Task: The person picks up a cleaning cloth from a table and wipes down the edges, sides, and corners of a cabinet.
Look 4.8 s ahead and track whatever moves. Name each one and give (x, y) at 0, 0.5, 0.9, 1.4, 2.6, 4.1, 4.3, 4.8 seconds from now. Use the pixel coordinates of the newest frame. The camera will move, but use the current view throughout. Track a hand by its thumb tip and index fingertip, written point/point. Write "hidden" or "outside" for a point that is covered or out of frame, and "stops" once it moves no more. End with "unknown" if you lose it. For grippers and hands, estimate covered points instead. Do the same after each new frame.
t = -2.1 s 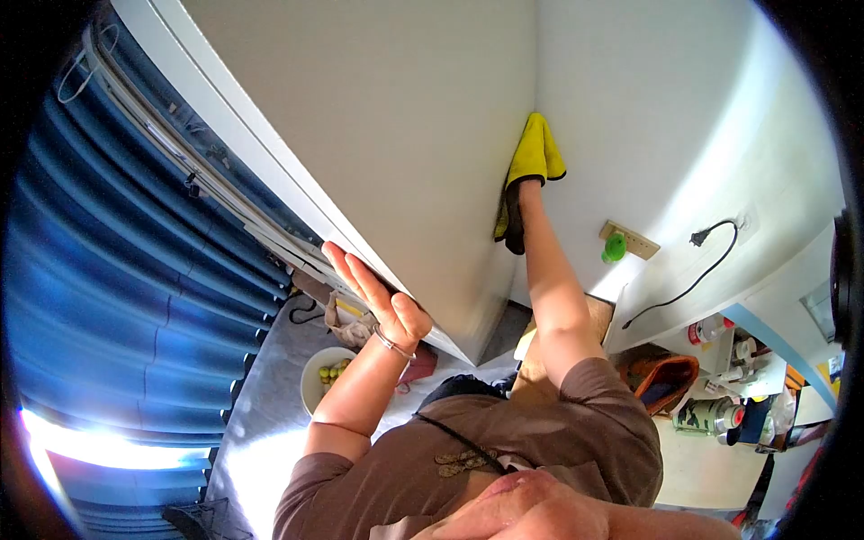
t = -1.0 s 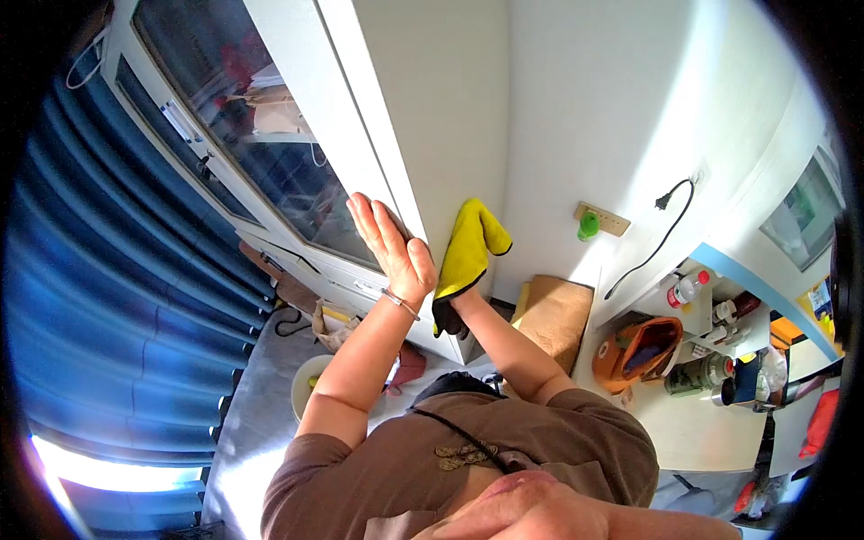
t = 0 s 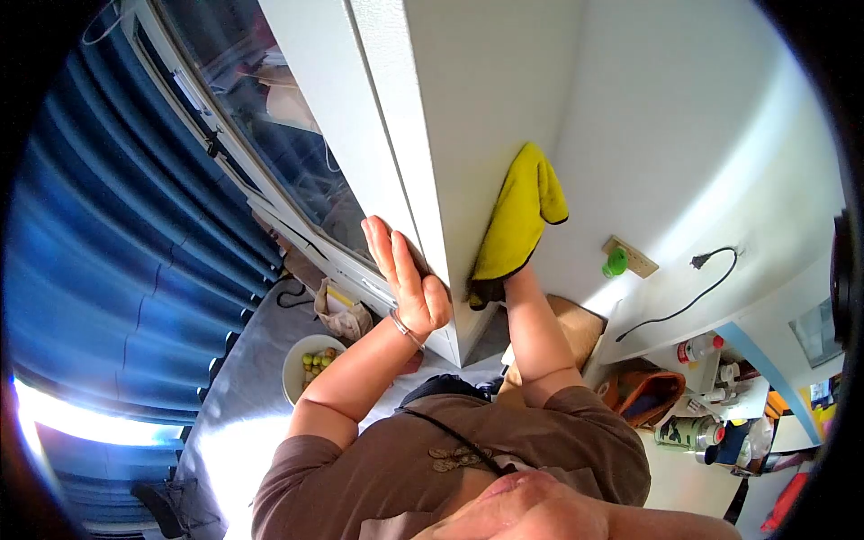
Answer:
yellow cleaning cloth with black trim: (520, 219) (538, 200) (524, 237) (490, 287) (502, 253) (498, 278) (486, 290) (474, 299)
right hand: (502, 185)/(494, 166) (550, 155)/(534, 142) (535, 192)/(517, 180) (501, 254)/(486, 234) (456, 243)/(469, 203) (503, 250)/(490, 233) (495, 260)/(483, 240) (429, 288)/(456, 246)

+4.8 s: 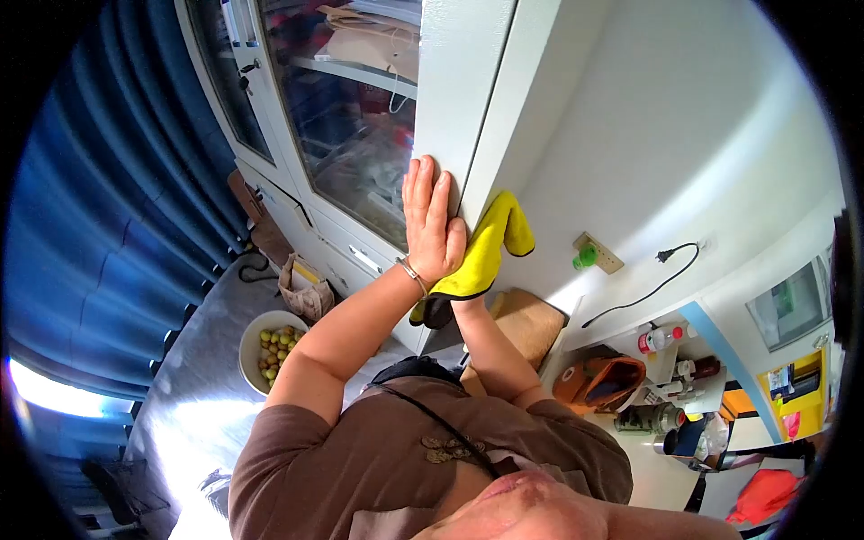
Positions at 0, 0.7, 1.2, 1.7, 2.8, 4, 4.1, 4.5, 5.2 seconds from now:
yellow cleaning cloth with black trim: (483, 252) (533, 180) (525, 202) (490, 253) (508, 214) (494, 243) (488, 252) (477, 265) (495, 228)
right hand: (443, 238)/(471, 204) (537, 146)/(533, 130) (537, 163)/(528, 155) (486, 226)/(478, 217) (486, 187)/(496, 166) (507, 206)/(495, 196) (498, 220)/(486, 210) (482, 232)/(476, 219) (454, 215)/(475, 181)

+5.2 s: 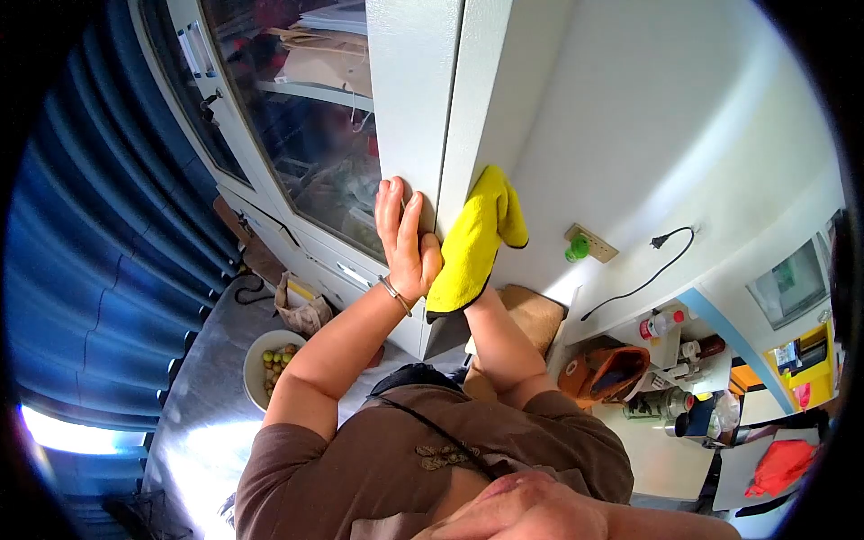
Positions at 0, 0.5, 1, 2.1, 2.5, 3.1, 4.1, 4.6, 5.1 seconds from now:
yellow cleaning cloth with black trim: (477, 238) (518, 173) (513, 193) (465, 268) (488, 201) (535, 134) (486, 232) (463, 275) (479, 214)
right hand: (434, 228)/(451, 191) (519, 139)/(515, 120) (524, 150)/(513, 140) (437, 246)/(460, 216) (442, 194)/(455, 156) (546, 90)/(541, 76) unknown

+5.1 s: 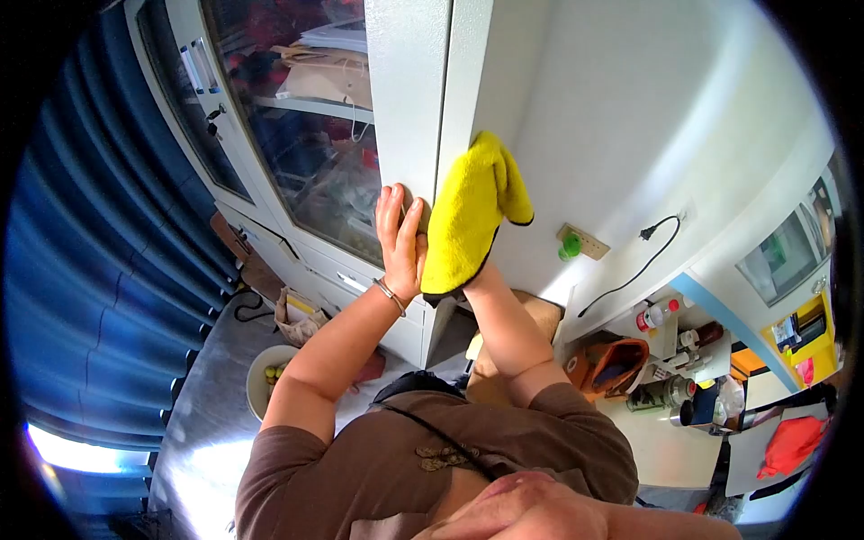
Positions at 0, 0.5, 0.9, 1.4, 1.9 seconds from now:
yellow cleaning cloth with black trim: (473, 212) (495, 178) (510, 167) (498, 207) (463, 279)
left hand: (424, 223)/(418, 195) (416, 237)/(418, 201) (419, 242)/(414, 204) stops
right hand: (417, 235)/(421, 190) (457, 177)/(458, 142) (516, 136)/(505, 120) (498, 177)/(487, 171) (459, 255)/(448, 251)

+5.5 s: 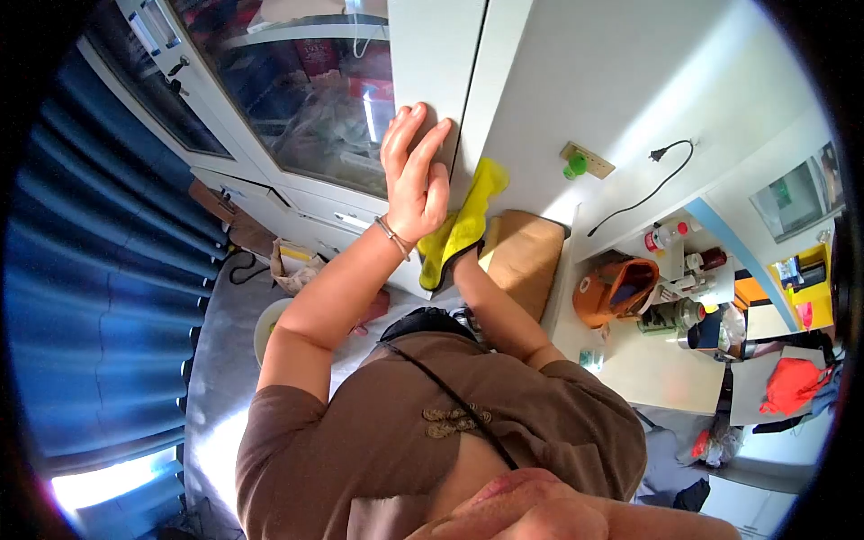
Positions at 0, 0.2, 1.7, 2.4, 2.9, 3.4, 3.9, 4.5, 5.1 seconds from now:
yellow cleaning cloth with black trim: hidden (478, 177) (464, 192) (503, 125) hidden hidden hidden hidden hidden
left hand: (431, 163)/(441, 120) (389, 199)/(400, 155) (321, 339)/(323, 335) (325, 341)/(325, 338) stops

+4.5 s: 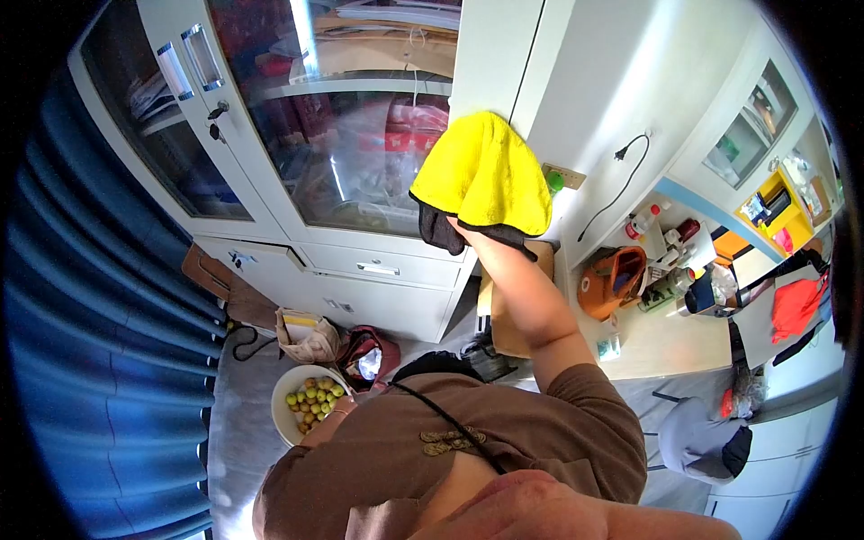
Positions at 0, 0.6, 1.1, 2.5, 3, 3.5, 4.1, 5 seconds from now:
yellow cleaning cloth with black trim: hidden hidden hidden hidden (493, 157) (483, 228) (486, 155) hidden

